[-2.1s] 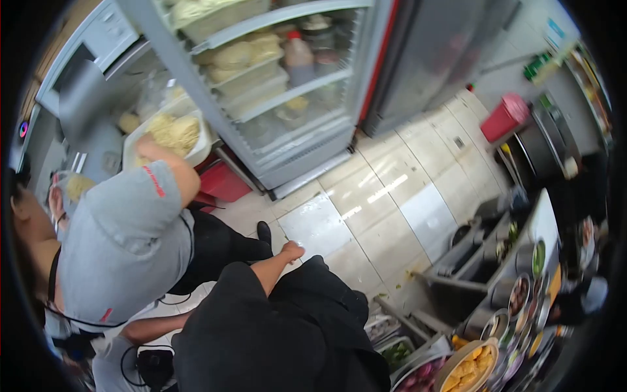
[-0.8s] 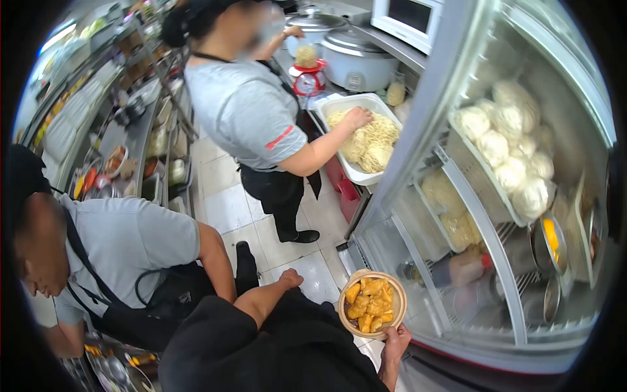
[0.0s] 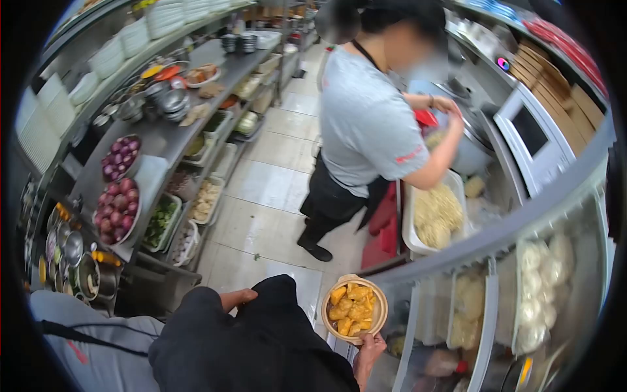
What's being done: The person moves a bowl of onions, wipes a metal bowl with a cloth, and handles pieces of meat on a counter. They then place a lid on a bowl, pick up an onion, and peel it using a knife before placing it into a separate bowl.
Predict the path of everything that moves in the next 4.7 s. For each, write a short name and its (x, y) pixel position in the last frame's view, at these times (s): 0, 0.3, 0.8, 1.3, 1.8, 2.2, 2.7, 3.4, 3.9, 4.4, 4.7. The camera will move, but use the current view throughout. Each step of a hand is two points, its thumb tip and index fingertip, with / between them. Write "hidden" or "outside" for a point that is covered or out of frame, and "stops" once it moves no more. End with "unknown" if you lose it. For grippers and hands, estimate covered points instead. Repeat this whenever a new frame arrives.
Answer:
clay pot of yellow food: (355, 309) (310, 252) (258, 160) (276, 112) (305, 89) (341, 92) (371, 106) (371, 103) (406, 111) (416, 117) (414, 117)
beige ceramic lid: hidden hidden hidden (417, 112) (417, 112) (417, 112) (417, 112) (420, 110) (382, 76) (369, 81) (382, 84)
left hand: (256, 292)/(252, 296) (238, 279)/(238, 291) (230, 51)/(240, 58) (268, 8)/(274, 10) (249, 96)/(245, 100) (293, 92)/(289, 96) (382, 91)/(383, 95) (415, 105)/(416, 109) (377, 72)/(378, 74) (364, 76)/(364, 78) (377, 80)/(378, 83)
right hand: (363, 333)/(365, 324) (329, 270)/(327, 262) (273, 168)/(271, 165) (288, 119)/(288, 119) (309, 96)/(309, 100) (338, 97)/(339, 102) (363, 110)/(365, 114) (359, 102)/(361, 107) (398, 113)/(400, 118) (411, 119)/(410, 123) (399, 97)/(397, 104)

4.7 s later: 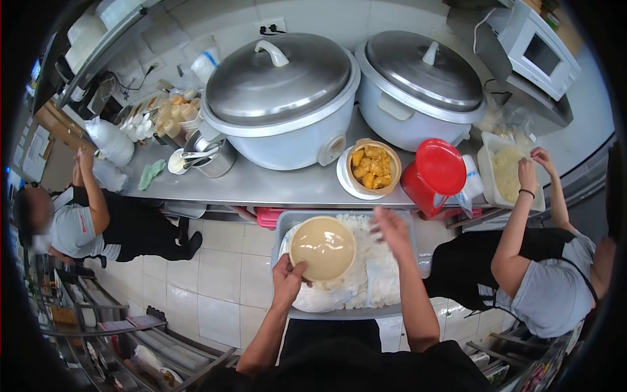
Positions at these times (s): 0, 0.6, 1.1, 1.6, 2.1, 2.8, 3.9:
clay pot of yellow food: (373, 167) (373, 167) (373, 167) (373, 167) (373, 170) (353, 206) (153, 176)
beige ceramic lid: (322, 249) (367, 221) (390, 156) (386, 165) (376, 163) (352, 202) (150, 172)
small white plate: (355, 177) (355, 177) (355, 177) (355, 177) (366, 179) (341, 194) (158, 189)
left hand: (304, 260)/(304, 255) (348, 222)/(353, 201) (384, 158)/(381, 136) (388, 168)/(385, 148) (369, 170)/(340, 165) (339, 200)/(316, 196) (142, 173)/(149, 181)
right hand: (376, 209)/(374, 212) (372, 219)/(360, 220) (386, 207)/(382, 209) (401, 196)/(401, 196) (381, 163)/(396, 170) (354, 207)/(373, 194) (146, 171)/(169, 165)

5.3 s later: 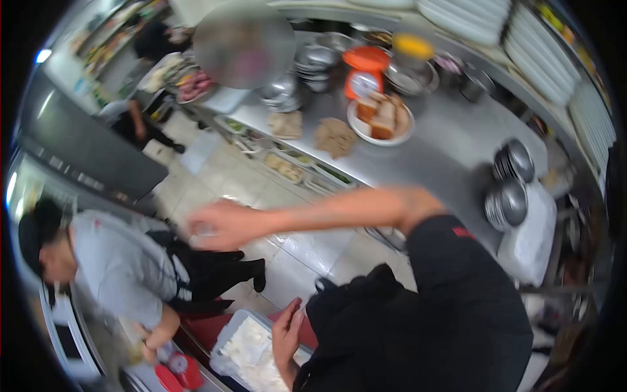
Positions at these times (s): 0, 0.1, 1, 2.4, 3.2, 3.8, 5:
left hand: (298, 310)/(297, 299) (311, 309)/(301, 300) (276, 226)/(275, 227) (199, 171)/(200, 177) (202, 182)/(203, 186) (184, 156)/(184, 160) (211, 44)/(211, 44)
right hand: (197, 245)/(195, 232) (125, 235)/(120, 220) (189, 112)/(200, 110) (130, 27)/(128, 15) (149, 18)/(149, 9) (132, 29)/(134, 20) (205, 84)/(206, 87)

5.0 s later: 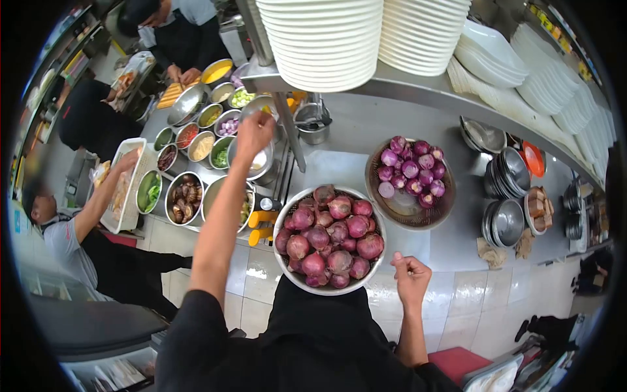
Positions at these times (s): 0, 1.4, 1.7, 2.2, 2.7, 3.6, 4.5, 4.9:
small steel knife: hidden (220, 220) (227, 211) (237, 222) (246, 207) (212, 225) (233, 207) (195, 227)
whole red onion: (324, 219) (301, 214) (302, 215) (307, 211) (266, 218) (227, 232) (249, 218) (253, 210)
peeled onion half: (386, 190) (386, 190) (386, 190) (386, 190) (386, 190) (418, 157) (400, 154) (400, 154)
left hand: (272, 119)/(269, 118) (213, 238)/(218, 232) (221, 228)/(225, 225) (243, 227)/(248, 227) (251, 210)/(260, 216) (219, 229)/(227, 228) (245, 224)/(249, 212) (191, 210)/(204, 211)
right hand: (394, 256)/(394, 259) (294, 223)/(298, 209) (296, 222)/(298, 203) (316, 195)/(296, 193) (290, 204)/(301, 190) (415, 157)/(425, 162) (255, 207)/(255, 204) (254, 188)/(240, 203)

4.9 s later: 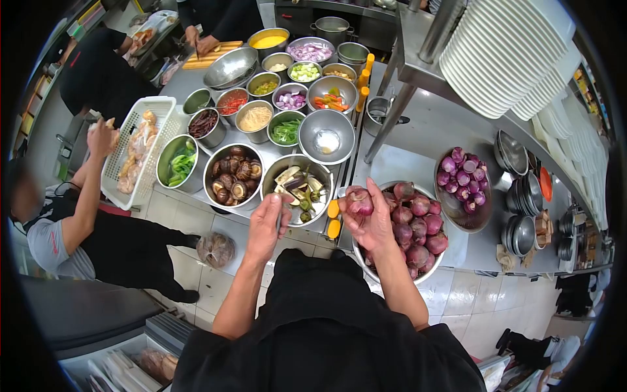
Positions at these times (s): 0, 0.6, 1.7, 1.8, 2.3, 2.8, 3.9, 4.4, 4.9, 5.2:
small steel knife: (279, 216) (294, 188) (311, 195) (316, 197) (310, 196) (287, 178) (290, 182) (297, 191) (302, 187) (301, 184)
whole red onion: (359, 202) (339, 198) (317, 201) (317, 203) (315, 199) (307, 190) (326, 179) (321, 188) (309, 199) (310, 193)
left hand: (278, 194)/(291, 197) (285, 199)/(298, 204) (323, 213)/(297, 201) (323, 214)/(299, 200) (316, 209)/(308, 202) (293, 181)/(295, 194) (302, 192)/(281, 200) (316, 206)/(291, 207) (317, 205)/(295, 201) (314, 200)/(303, 200)
right hand: (371, 179)/(352, 193) (353, 168)/(330, 185) (320, 175)/(310, 189) (315, 178)/(308, 194) (309, 176)/(300, 184) (303, 179)/(304, 180) (334, 158)/(318, 166) (330, 165)/(313, 171) (310, 178)/(297, 186) (313, 177)/(303, 184)

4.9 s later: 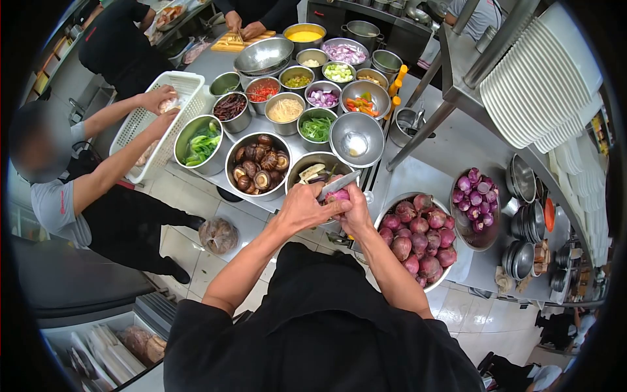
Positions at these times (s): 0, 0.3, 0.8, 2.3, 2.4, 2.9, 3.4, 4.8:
small steel knife: (335, 185) (334, 183) (333, 184) (311, 177) (314, 172) (330, 176) (330, 194) (321, 180)
whole red onion: (339, 198) (341, 193) (335, 190) (350, 176) (348, 178) (339, 184) (353, 176) (359, 189)
left hand: (350, 205)/(324, 199) (347, 200)/(331, 198) (341, 197)/(334, 194) (322, 184)/(303, 178) (330, 187)/(308, 172) (339, 185)/(324, 177) (333, 200)/(313, 202) (311, 175)/(308, 194)
right hand: (343, 178)/(329, 183) (346, 177)/(335, 183) (341, 174)/(330, 183) (360, 161)/(343, 166) (358, 164)/(342, 167) (349, 170)/(337, 175) (364, 163)/(343, 162) (366, 173)/(351, 175)

